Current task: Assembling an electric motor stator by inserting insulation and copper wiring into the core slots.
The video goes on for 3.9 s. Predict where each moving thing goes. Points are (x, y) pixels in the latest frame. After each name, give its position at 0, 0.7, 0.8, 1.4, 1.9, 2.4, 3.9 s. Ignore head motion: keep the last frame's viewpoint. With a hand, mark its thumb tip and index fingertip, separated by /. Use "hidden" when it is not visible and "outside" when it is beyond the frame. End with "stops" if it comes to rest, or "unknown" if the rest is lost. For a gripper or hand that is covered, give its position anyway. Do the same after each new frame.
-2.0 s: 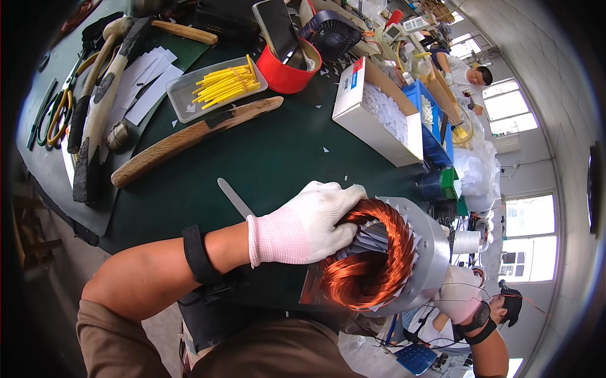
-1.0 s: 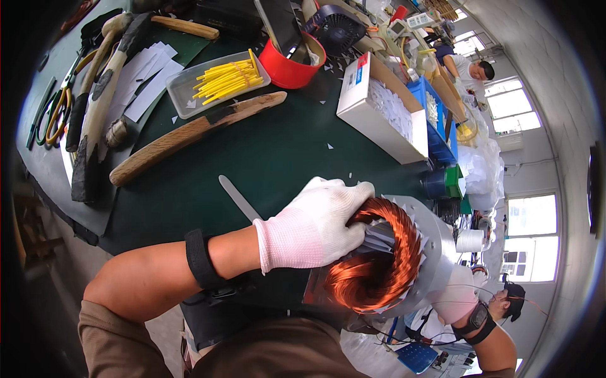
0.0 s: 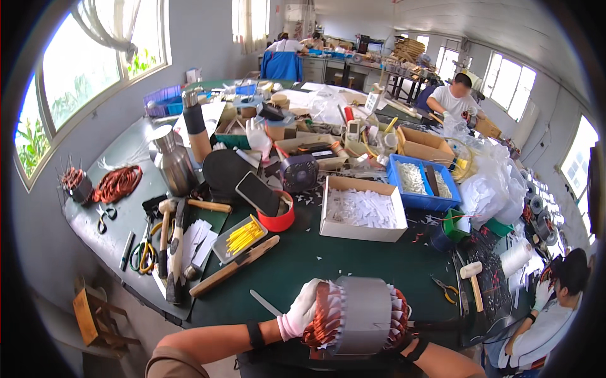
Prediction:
motor stator with copper windings: (358, 316) (322, 308) (327, 311) (281, 318) (234, 328) (236, 332) (294, 329)
long-bladed metal scissors: (458, 279) (458, 279) (458, 279) (455, 290) (351, 300) (396, 321) (410, 220)
left hand: (327, 305)/(328, 291) (304, 300)/(308, 283) (298, 298)/(301, 279) (232, 305)/(232, 283) (174, 293)/(178, 274) (181, 295)/(184, 275) (234, 319)/(231, 302)
right hand: (389, 291)/(366, 292) (366, 305)/(360, 303) (370, 309)/(369, 303) (463, 303)/(466, 298) (357, 324)/(355, 315) (407, 336)/(410, 324) (425, 239)/(423, 217)

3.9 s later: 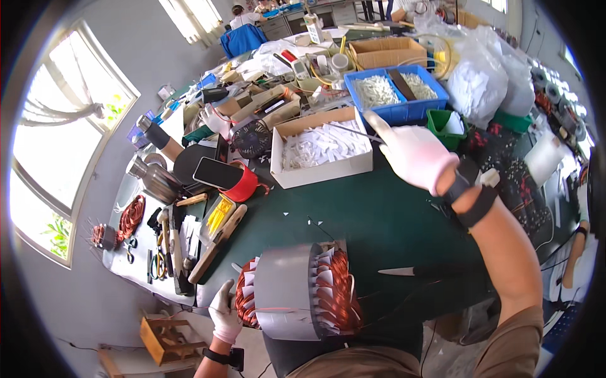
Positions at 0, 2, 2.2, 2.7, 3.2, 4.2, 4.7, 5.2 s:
motor stator with copper windings: (295, 291) (358, 274) (381, 266) (404, 264) (405, 270) (320, 283) (267, 297) (331, 288)
long-bladed metal scissors: (365, 135) (427, 235) stops
long metal pressing rod with black handle: hidden (457, 248) (473, 280) hidden hidden (381, 283) (358, 283) (391, 282)
left hand: (234, 296)/(227, 281) (290, 277)/(292, 259) (298, 276)/(304, 249) (299, 276)/(306, 254) (297, 276)/(305, 255) (273, 275)/(272, 263) (298, 296)/(307, 280) (266, 284)/(283, 263)
right hand: (389, 152)/(376, 125) (487, 277)/(493, 271) (481, 282)/(486, 278) (464, 267)/(458, 257) (468, 272)/(461, 262) (378, 282)/(396, 274) (397, 273)/(404, 272) (402, 286)/(422, 278)

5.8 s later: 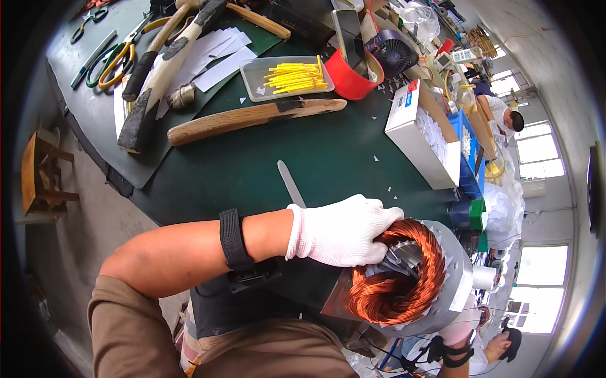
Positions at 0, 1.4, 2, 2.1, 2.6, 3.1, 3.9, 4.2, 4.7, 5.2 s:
long metal pressing rod with black handle: hidden hidden hidden hidden hidden (416, 294) (417, 286) (441, 298) hidden hidden
left hand: (377, 249)/(389, 222) (386, 250)/(389, 225) (383, 249)/(388, 227) (382, 249)/(388, 226) (379, 250)/(389, 227) (352, 225)/(359, 217) (337, 215)/(340, 202) (300, 86)/(292, 78) (283, 74)/(277, 73) (391, 359)/(423, 344)
right hand: (428, 304)/(435, 290) (415, 293)/(423, 274) (414, 295)/(420, 278) (415, 294)/(421, 279) (432, 305)/(436, 292) (413, 291)/(426, 288) (414, 293)/(429, 291) (431, 321)/(449, 312) (416, 331)/(426, 324) (438, 354)/(455, 353)

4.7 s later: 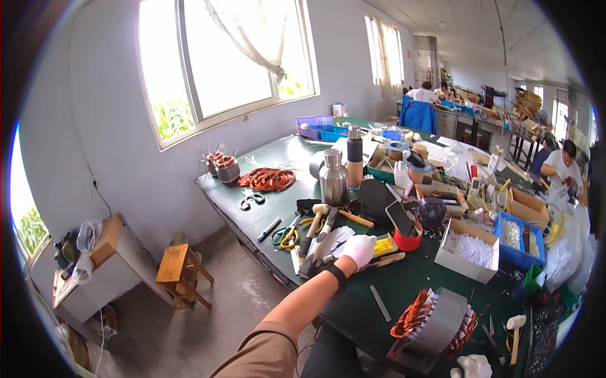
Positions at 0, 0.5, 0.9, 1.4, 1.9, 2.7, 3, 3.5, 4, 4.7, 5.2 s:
long metal pressing rod with black handle: hidden hidden hidden hidden hidden (481, 351) (481, 352) (512, 339) hidden hidden (509, 331)
flat grey metal strip: (380, 302) (380, 302) (380, 302) (380, 302) (380, 302) (380, 302) (385, 315) (389, 304) (414, 310) (383, 292) (383, 292)
thin yellow slot wedge: hidden (436, 357) (417, 365) (408, 312) hidden hidden hidden (416, 312) (424, 312) (433, 315) hidden
left hand: (372, 246)/(369, 246) (409, 354)/(425, 339) (393, 363)/(408, 350) (398, 317)/(394, 311) (408, 317)/(406, 311) (412, 311)/(407, 310) (391, 305)/(391, 302) (377, 303)/(375, 301) (400, 312)/(392, 306) (416, 313)/(425, 295) (414, 317)/(420, 310)
right hand: (456, 369)/(461, 360) (448, 356)/(454, 347) (420, 374)/(422, 359) (493, 359)/(494, 352) (490, 359)/(495, 352) (480, 348)/(492, 351) (482, 352)/(492, 355) (516, 351)/(519, 348) (496, 293)/(494, 293) (506, 317)/(497, 322) (448, 328)/(442, 327)

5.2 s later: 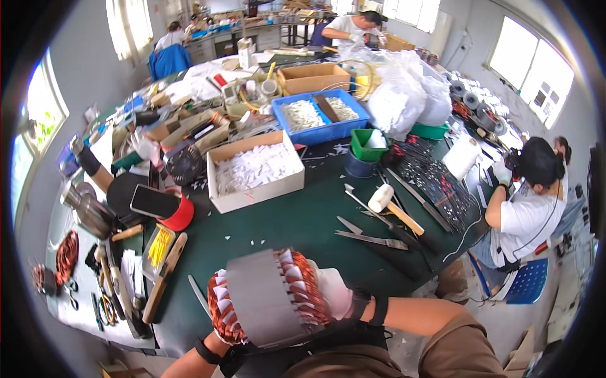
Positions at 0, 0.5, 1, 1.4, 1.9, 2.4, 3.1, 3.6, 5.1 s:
motor stator with copper windings: (268, 298) (266, 289) (266, 289) (266, 289) (266, 289) (266, 289) (249, 289) (261, 282) (273, 312)
white insulation paper strip: hidden hidden (375, 144) (349, 267) (323, 341) (321, 344) (353, 306) (326, 284) hidden
left hand: (250, 293)/(251, 279) (206, 315)/(199, 303) (211, 315)/(204, 303) (247, 363)/(232, 357) (298, 357)/(298, 349) (315, 352)/(313, 345) (313, 300)/(313, 285) (314, 296)/(303, 289) (337, 297)/(315, 293)
right hand: (299, 272)/(293, 270) (381, 143)/(391, 149) (381, 139)/(387, 142) (390, 253)/(388, 256) (347, 334)/(346, 326) (329, 352)/(328, 344) (361, 308)/(358, 304) (335, 285)/(330, 280) (302, 298)/(296, 303)

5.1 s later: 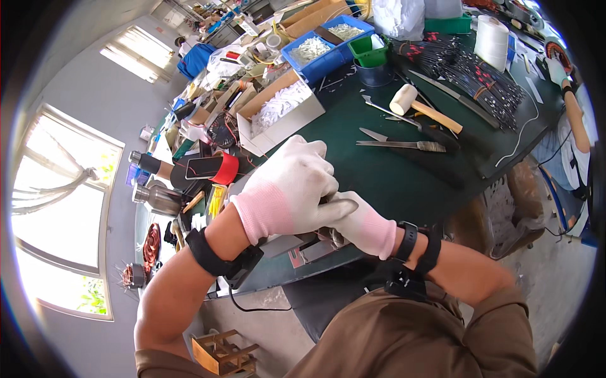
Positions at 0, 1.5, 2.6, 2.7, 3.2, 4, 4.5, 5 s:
motor stator with copper windings: (270, 222) (272, 225) (277, 225) (276, 224) (283, 207) (291, 193) (285, 198) (283, 200)
long-bladed metal scissors: (402, 145) (402, 145) (402, 145) (402, 145) (402, 145) (402, 145) (258, 172) (251, 201)
left hand: (343, 206)/(317, 201) (350, 207)/(322, 198) (344, 204)/(319, 197) (341, 205)/(324, 195) (257, 259)/(253, 237) (274, 234)/(279, 232) (266, 229)/(273, 228) (266, 228)/(280, 225)
right hand: (313, 211)/(312, 219) (312, 214)/(311, 224) (312, 216)/(312, 219) (318, 216)/(316, 216) (441, 122)/(439, 123) (444, 92)/(454, 97) (277, 175)/(271, 166) (246, 196)/(247, 191)

